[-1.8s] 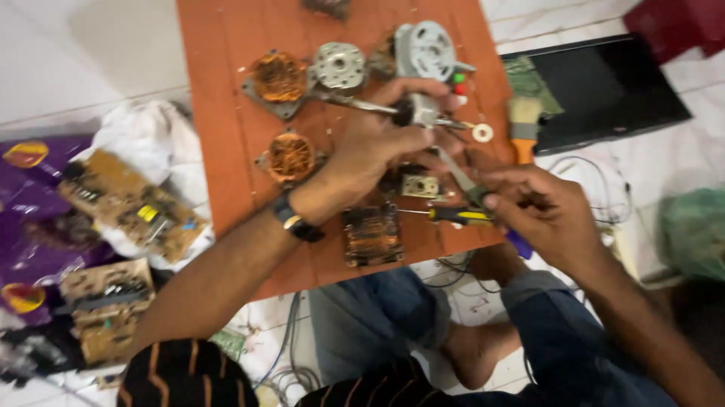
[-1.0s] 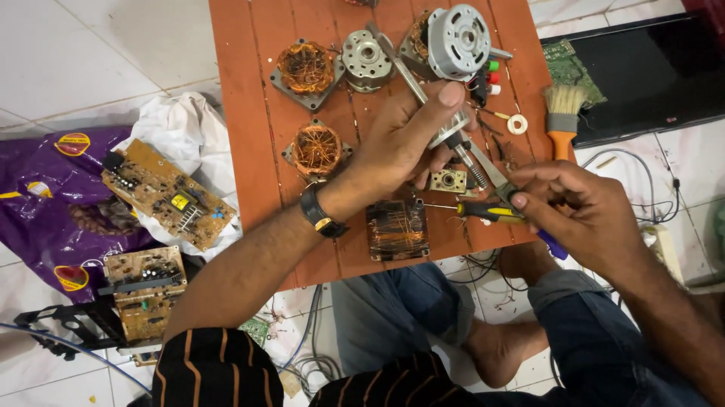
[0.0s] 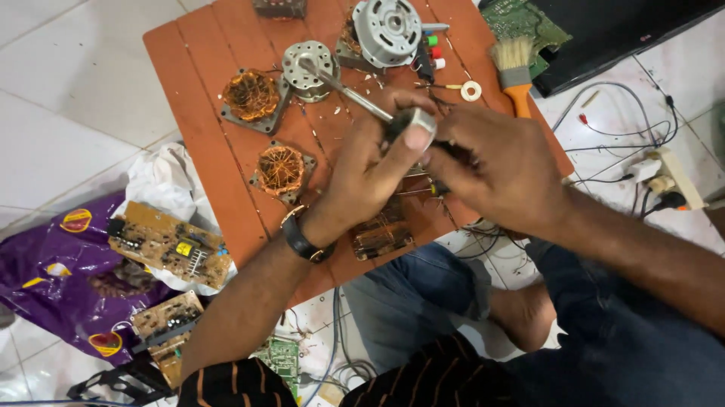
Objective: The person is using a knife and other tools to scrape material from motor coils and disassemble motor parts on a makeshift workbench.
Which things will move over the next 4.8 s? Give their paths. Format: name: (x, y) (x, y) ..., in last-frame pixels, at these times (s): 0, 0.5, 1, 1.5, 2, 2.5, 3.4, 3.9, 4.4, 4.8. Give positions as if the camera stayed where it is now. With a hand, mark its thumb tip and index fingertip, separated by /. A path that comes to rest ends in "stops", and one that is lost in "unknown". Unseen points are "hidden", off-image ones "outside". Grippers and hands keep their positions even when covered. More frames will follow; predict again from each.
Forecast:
metal motor rotor with long shaft: (412, 127) (422, 124) (432, 128) (365, 87) (380, 98) (365, 102) (351, 144) (342, 124) (345, 125) (388, 153)
small dark metal piece with tube: (451, 149) (463, 146) (476, 143) (488, 139) (488, 147) (507, 163) (647, 170) (656, 176) (573, 169) (490, 126)
left hand: (420, 132)/(435, 112) (433, 145)/(435, 127) (444, 149)/(446, 132) (357, 86)/(383, 77) (380, 99)/(397, 92) (358, 97)/(388, 90) (329, 125)/(376, 147) (324, 109)/(365, 124) (331, 112)/(372, 125) (393, 137)/(408, 143)
right hand: (431, 160)/(445, 155) (446, 144)/(450, 137) (449, 161)/(448, 159) (480, 154)/(483, 144) (498, 168)/(483, 136) (517, 188)/(501, 156) (673, 189)/(674, 159) (674, 191)/(661, 168) (580, 190)/(567, 164) (513, 132)/(496, 119)

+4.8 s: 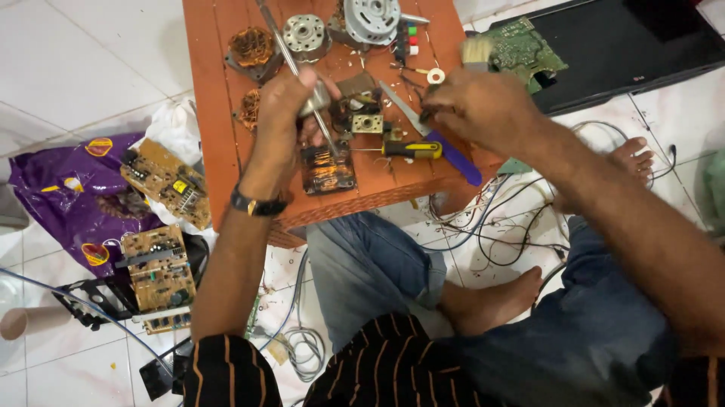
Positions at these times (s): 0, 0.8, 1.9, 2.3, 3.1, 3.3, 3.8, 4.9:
metal motor rotor with long shaft: (312, 97) (528, 170) (494, 171) (491, 176) (483, 200) (493, 209) (479, 196) (469, 177)
left hand: (311, 80)/(333, 96) (559, 192)/(522, 159) (516, 203)/(495, 137) (517, 210)/(486, 150) (506, 224)/(490, 170) (492, 222)/(500, 181) (494, 208)/(492, 171) (489, 208)/(478, 156)
right hand: (442, 117)/(430, 105) (595, 86)/(534, 116) (520, 191)/(516, 148) (528, 190)/(513, 144) (531, 190)/(523, 179) (543, 184)/(525, 198) (502, 216)/(513, 207) (501, 191)/(522, 198)

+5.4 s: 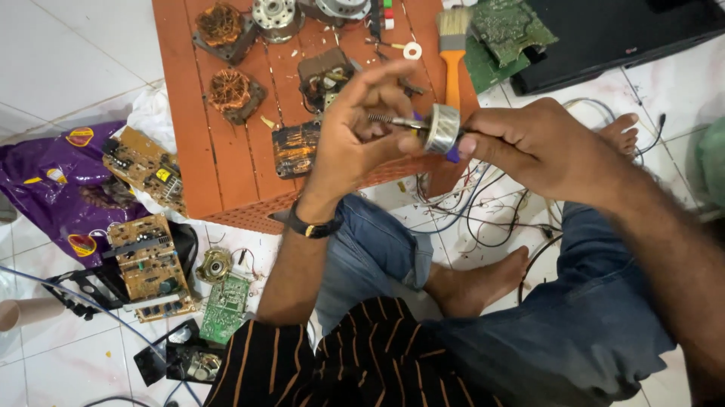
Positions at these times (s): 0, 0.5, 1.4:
metal motor rotor with long shaft: (442, 129) outside outside
left hand: (428, 150)/(419, 72) (297, 2)/(321, 4) outside
right hand: (469, 153)/(478, 159) (523, 179)/(516, 108) (577, 129)/(602, 103)

